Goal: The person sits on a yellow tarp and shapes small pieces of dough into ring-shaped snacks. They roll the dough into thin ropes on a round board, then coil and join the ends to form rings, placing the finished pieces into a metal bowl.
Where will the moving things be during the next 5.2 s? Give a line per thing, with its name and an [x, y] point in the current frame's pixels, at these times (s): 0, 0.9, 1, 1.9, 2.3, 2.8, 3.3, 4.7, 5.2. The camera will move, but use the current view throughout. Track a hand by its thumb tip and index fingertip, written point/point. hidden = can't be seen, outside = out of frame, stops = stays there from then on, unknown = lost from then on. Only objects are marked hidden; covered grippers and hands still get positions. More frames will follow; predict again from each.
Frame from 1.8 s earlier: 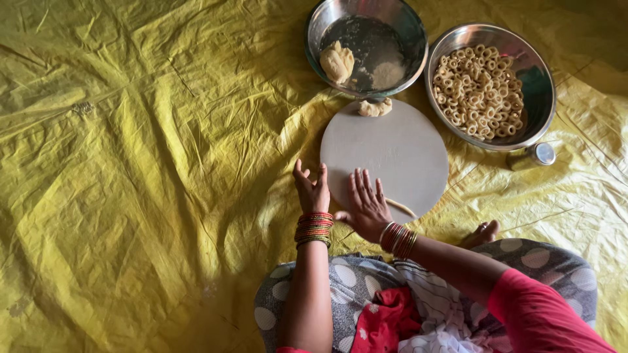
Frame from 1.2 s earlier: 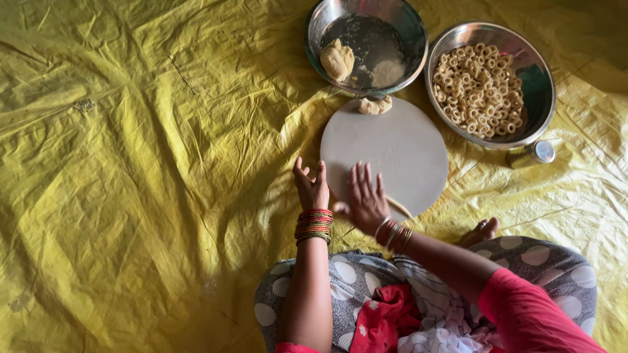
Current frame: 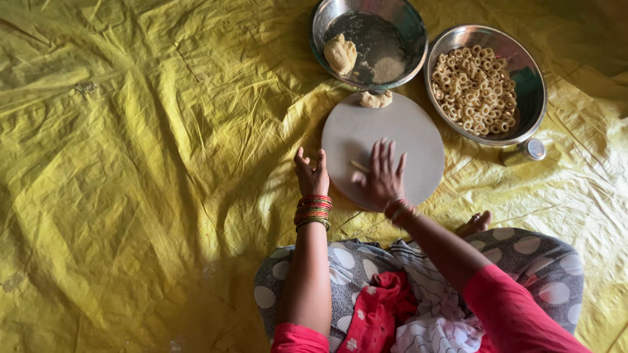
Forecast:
thin dough rope: [361, 168] [381, 155] [416, 176] [408, 166] [357, 172] [367, 170] [377, 168] [421, 168] [423, 171]
right hand: [350, 173]/[379, 141] [377, 112]/[408, 97] [354, 137]/[391, 111] [350, 143]/[379, 122] [347, 164]/[382, 134] [323, 167]/[343, 131] [367, 129]/[398, 108] [371, 140]/[398, 114] [373, 141]/[403, 118]

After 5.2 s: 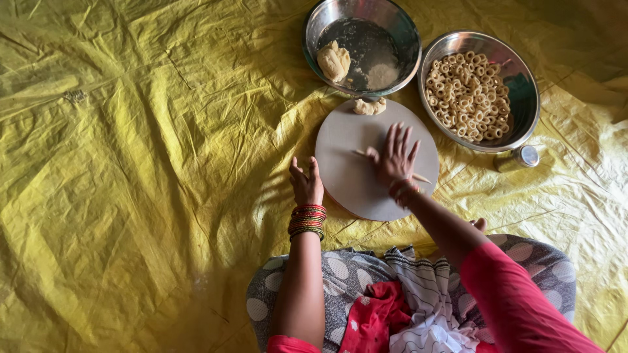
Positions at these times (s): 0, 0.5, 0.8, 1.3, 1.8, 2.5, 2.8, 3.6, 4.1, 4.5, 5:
thin dough rope: [417, 176] [384, 174] [356, 170] [360, 174] [376, 177] [370, 181] [395, 169] [387, 171] [388, 171] [384, 181] [385, 186]
right hand: [367, 147]/[396, 124] [380, 131]/[410, 106] [361, 164]/[384, 134] [366, 169]/[390, 139] [379, 160]/[404, 135] [379, 173]/[401, 145] [409, 130]/[438, 107] [394, 151]/[416, 126] [401, 147]/[426, 125] [395, 167]/[417, 140] [397, 173]/[418, 146]

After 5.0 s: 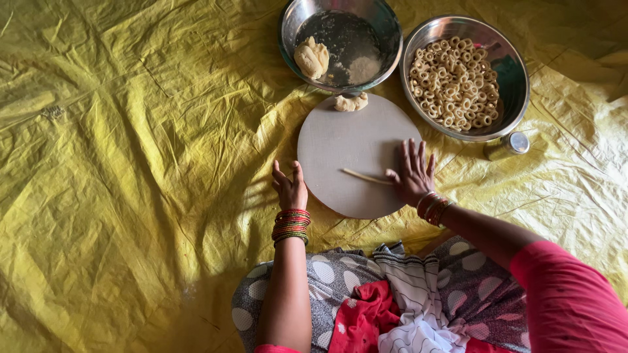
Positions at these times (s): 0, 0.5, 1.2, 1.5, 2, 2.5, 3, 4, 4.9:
thin dough rope: [376, 180] [375, 180] [392, 163] [390, 164] [384, 163] [381, 181] [376, 182] [367, 177] [359, 176]
left hand: [296, 161]/[272, 159] [295, 162]/[272, 162] [295, 163]/[274, 162] [296, 164]/[275, 162] [295, 163]/[275, 162] [304, 170]/[283, 163] [319, 171]/[313, 164] [335, 169]/[337, 170] [345, 152]/[342, 144]
right hand: [387, 167]/[407, 138] [387, 172]/[406, 141] [416, 121]/[443, 93] [402, 139]/[421, 110] [382, 125]/[407, 100] [383, 150]/[407, 126] [396, 179]/[404, 167] [394, 180]/[392, 179] [367, 177]/[358, 181]

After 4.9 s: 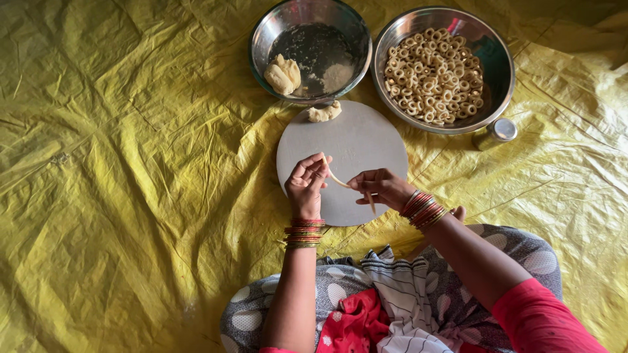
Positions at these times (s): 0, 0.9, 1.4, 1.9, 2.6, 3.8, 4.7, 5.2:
thin dough rope: [345, 184] [370, 168] [368, 162] [370, 170] [361, 176] [359, 171] [359, 164] [359, 164]
left hand: [325, 164]/[322, 156] [342, 180]/[344, 161] [341, 178]/[345, 160] [340, 179]/[332, 161] [344, 190]/[335, 167] [346, 183]/[338, 166] [340, 180]/[337, 165] [341, 178]/[342, 168]
right hand: [356, 184]/[351, 187] [373, 170]/[366, 172] [374, 166]/[368, 167] [371, 167]/[367, 164] [352, 187]/[345, 181] [359, 172]/[353, 162] [358, 169]/[349, 171] [355, 182]/[349, 178]

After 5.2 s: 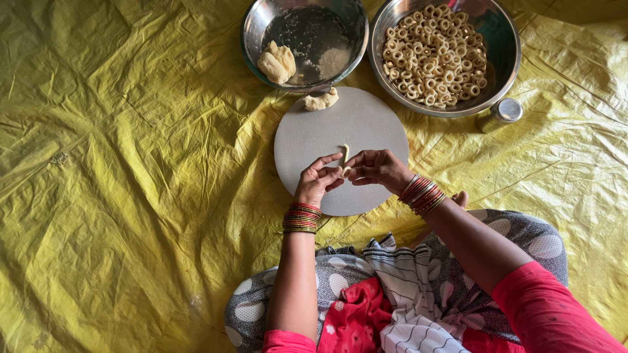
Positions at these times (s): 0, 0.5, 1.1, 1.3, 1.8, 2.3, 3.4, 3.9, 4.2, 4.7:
thin dough rope: [345, 157] [345, 157] [345, 157] [345, 157] [345, 157] [352, 174] [346, 166] [356, 153] stops
left hand: [340, 169]/[340, 158] [344, 172]/[337, 155] [344, 172]/[336, 153] [343, 172]/[333, 152] [333, 169]/[324, 155] [349, 175]/[347, 174] [340, 163]/[341, 147] [352, 176]/[348, 153] stops
right hand: [353, 172]/[348, 168] [354, 168]/[349, 165] [353, 169]/[347, 166] [352, 169]/[347, 165] [378, 144]/[375, 142] [369, 153]/[365, 141] [355, 165]/[354, 161] [365, 149]/[363, 147] stops

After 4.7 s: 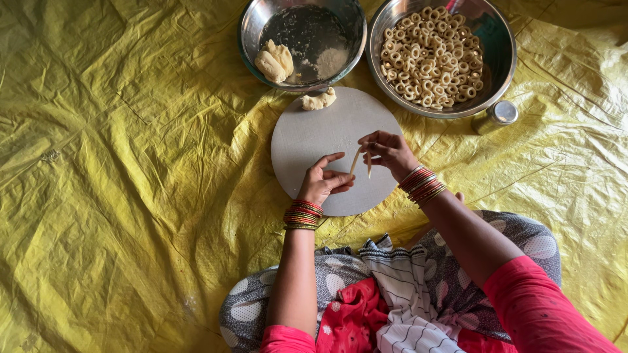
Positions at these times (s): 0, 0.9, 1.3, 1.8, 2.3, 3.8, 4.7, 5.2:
thin dough rope: [358, 153] [353, 170] [358, 176] [366, 179] [361, 172] [365, 175] [365, 175] [356, 172]
left hand: [347, 174]/[343, 154] [342, 162]/[331, 139] [342, 167]/[347, 144] [336, 163]/[331, 138] [341, 162]/[328, 142] [340, 164]/[333, 146] [331, 160]/[330, 155] [334, 165]/[336, 151]
right hand: [366, 146]/[361, 144] [346, 168]/[343, 174] [350, 169]/[346, 175] [353, 167]/[345, 170] [358, 161]/[355, 152] [353, 157]/[347, 161] [384, 140]/[382, 138] [359, 171]/[361, 169]

